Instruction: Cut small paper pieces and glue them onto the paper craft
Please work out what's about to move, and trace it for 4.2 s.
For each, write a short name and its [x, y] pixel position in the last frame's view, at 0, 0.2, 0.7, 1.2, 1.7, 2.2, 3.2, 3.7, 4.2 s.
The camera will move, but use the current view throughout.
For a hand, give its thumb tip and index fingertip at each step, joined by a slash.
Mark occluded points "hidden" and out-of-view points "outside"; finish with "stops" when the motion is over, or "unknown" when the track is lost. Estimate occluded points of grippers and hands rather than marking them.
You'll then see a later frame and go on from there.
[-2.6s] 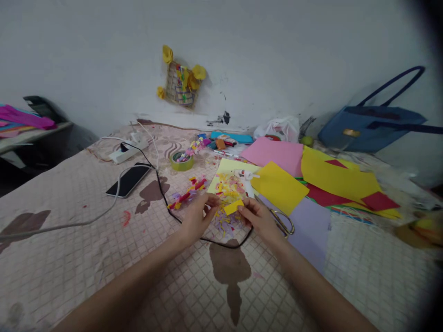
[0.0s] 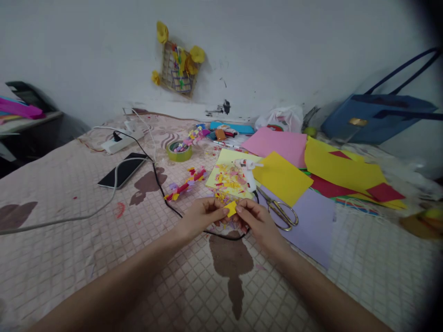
gold-handled scissors: [278, 208] [278, 208] [278, 208] [278, 208] [278, 208] [278, 208] [278, 208] [276, 207] [299, 189]
right hand: [236, 207]/[237, 216] [237, 206]/[237, 216] [234, 210]/[237, 219] [236, 209]/[239, 219] [238, 207]/[236, 219] [233, 212]/[239, 221] [232, 216]/[238, 223] [274, 209]/[284, 209] [289, 202]/[293, 200]

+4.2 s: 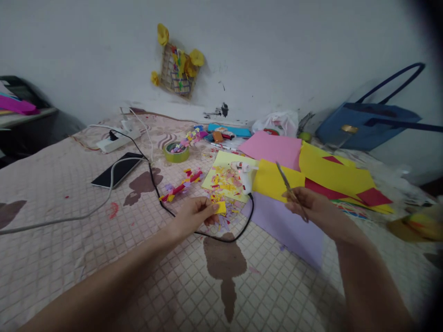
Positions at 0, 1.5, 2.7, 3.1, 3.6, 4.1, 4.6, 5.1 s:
small yellow paper piece: [221, 207] [214, 198] [226, 217] [225, 216] [226, 218] [226, 219] [227, 217] [225, 220]
gold-handled scissors: [292, 193] [230, 226] [245, 216] [242, 215] stops
left hand: [222, 206]/[216, 216] [215, 196]/[211, 204] [230, 216]/[222, 223] [230, 216]/[222, 224] [230, 218]/[226, 224] [229, 217]/[225, 225] [230, 223]/[226, 229] [226, 215]/[225, 227]
right hand: [283, 205]/[286, 203] [224, 229]/[231, 242] [231, 218]/[236, 230] [228, 219]/[234, 230] stops

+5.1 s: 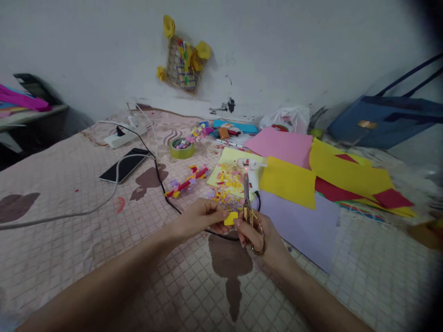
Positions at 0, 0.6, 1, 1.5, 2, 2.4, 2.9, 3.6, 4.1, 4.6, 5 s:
small yellow paper piece: [230, 218] [220, 194] [219, 195] [219, 195] [219, 194] [227, 212] [227, 225] [232, 225] [231, 220] [232, 215] [218, 191]
gold-handled scissors: [248, 214] [237, 223] [236, 223] [237, 223] [238, 221] [247, 209] [243, 215] [246, 213] [248, 212] [252, 210] [244, 222]
left hand: [232, 213]/[231, 225] [221, 194]/[216, 201] [222, 195]/[217, 202] [223, 195]/[217, 202] [222, 195]/[217, 202] [232, 213]/[227, 221] [233, 217]/[227, 224] [235, 220]/[227, 226] [237, 222]/[229, 227] [236, 218]/[231, 224] [220, 195]/[216, 202]
right hand: [235, 220]/[240, 230] [231, 223]/[236, 242] [230, 224]/[237, 240] [229, 225]/[236, 242] [230, 224]/[238, 242] [235, 214]/[235, 222] [230, 224]/[235, 230] [233, 221]/[237, 226] [235, 216]/[239, 226] [238, 214]/[243, 227] [248, 216]/[233, 242]

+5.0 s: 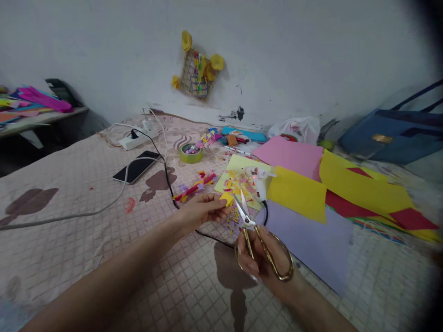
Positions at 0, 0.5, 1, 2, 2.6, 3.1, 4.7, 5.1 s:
small yellow paper piece: [227, 198] [225, 196] [225, 196] [226, 196] [230, 208] [229, 209] [229, 211] [233, 218]
gold-handled scissors: [253, 231] [252, 233] [252, 233] [252, 234] [251, 235] [250, 238] [304, 214] [308, 220]
left hand: [229, 203]/[224, 209] [225, 201]/[226, 206] [226, 201]/[226, 205] [226, 201]/[226, 206] [232, 214]/[228, 220] [232, 215]/[227, 220] [232, 216]/[226, 222] [237, 225]/[233, 229]
right hand: [256, 226]/[241, 252] [257, 227]/[246, 258] [258, 225]/[244, 257] [258, 226]/[244, 257] [256, 227]/[243, 257] [252, 231]/[244, 259] [307, 218]/[315, 228] [240, 221]/[239, 227]

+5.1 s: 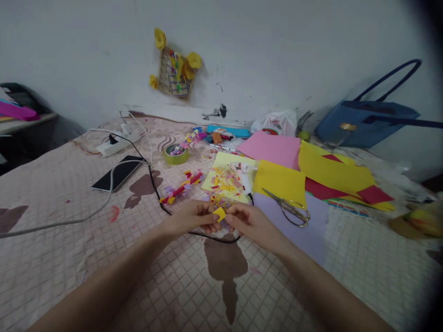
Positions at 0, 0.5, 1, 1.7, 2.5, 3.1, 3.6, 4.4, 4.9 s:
small yellow paper piece: [219, 214] [221, 221] [223, 224] [226, 220] [226, 221] [226, 218] stops
left hand: [223, 220]/[220, 224] [224, 218]/[221, 218] [226, 222]/[222, 222] [225, 220]/[229, 216] [225, 224]/[228, 223] [226, 219]/[223, 217] [227, 221]/[224, 215] [226, 220]/[222, 222] [226, 221]/[220, 224]
right hand: [225, 216]/[225, 222] [223, 220]/[232, 227] [224, 219]/[232, 228] [231, 218]/[232, 223] [230, 216]/[235, 226] [231, 215]/[231, 228] [229, 218]/[231, 226] [229, 216]/[230, 228] [226, 220]/[229, 229]

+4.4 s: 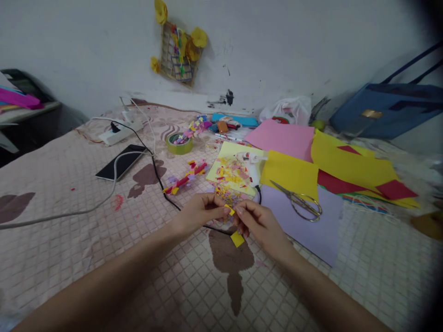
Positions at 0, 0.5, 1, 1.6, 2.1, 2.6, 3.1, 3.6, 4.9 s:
small yellow paper piece: [230, 210] [229, 211] [231, 213] [228, 212] [230, 215] [225, 214] [229, 214] [216, 225] hidden
small yellow paper piece: [237, 239] [237, 239] [237, 239] [237, 239] [237, 239] [237, 239] [237, 239] [237, 240] [233, 218]
left hand: [232, 212]/[227, 214] [232, 213]/[226, 216] [232, 212]/[227, 216] [232, 207]/[229, 216] [233, 214]/[227, 218] [234, 222]/[226, 223] [233, 215]/[227, 220] [218, 221]/[211, 225] [231, 218]/[234, 215]
right hand: [236, 208]/[236, 221] [232, 212]/[235, 222] [235, 208]/[235, 223] [233, 214]/[237, 223] [233, 215]/[235, 223] [233, 217]/[234, 225] [230, 216]/[235, 226] [242, 238]/[241, 237] [236, 214]/[242, 223]

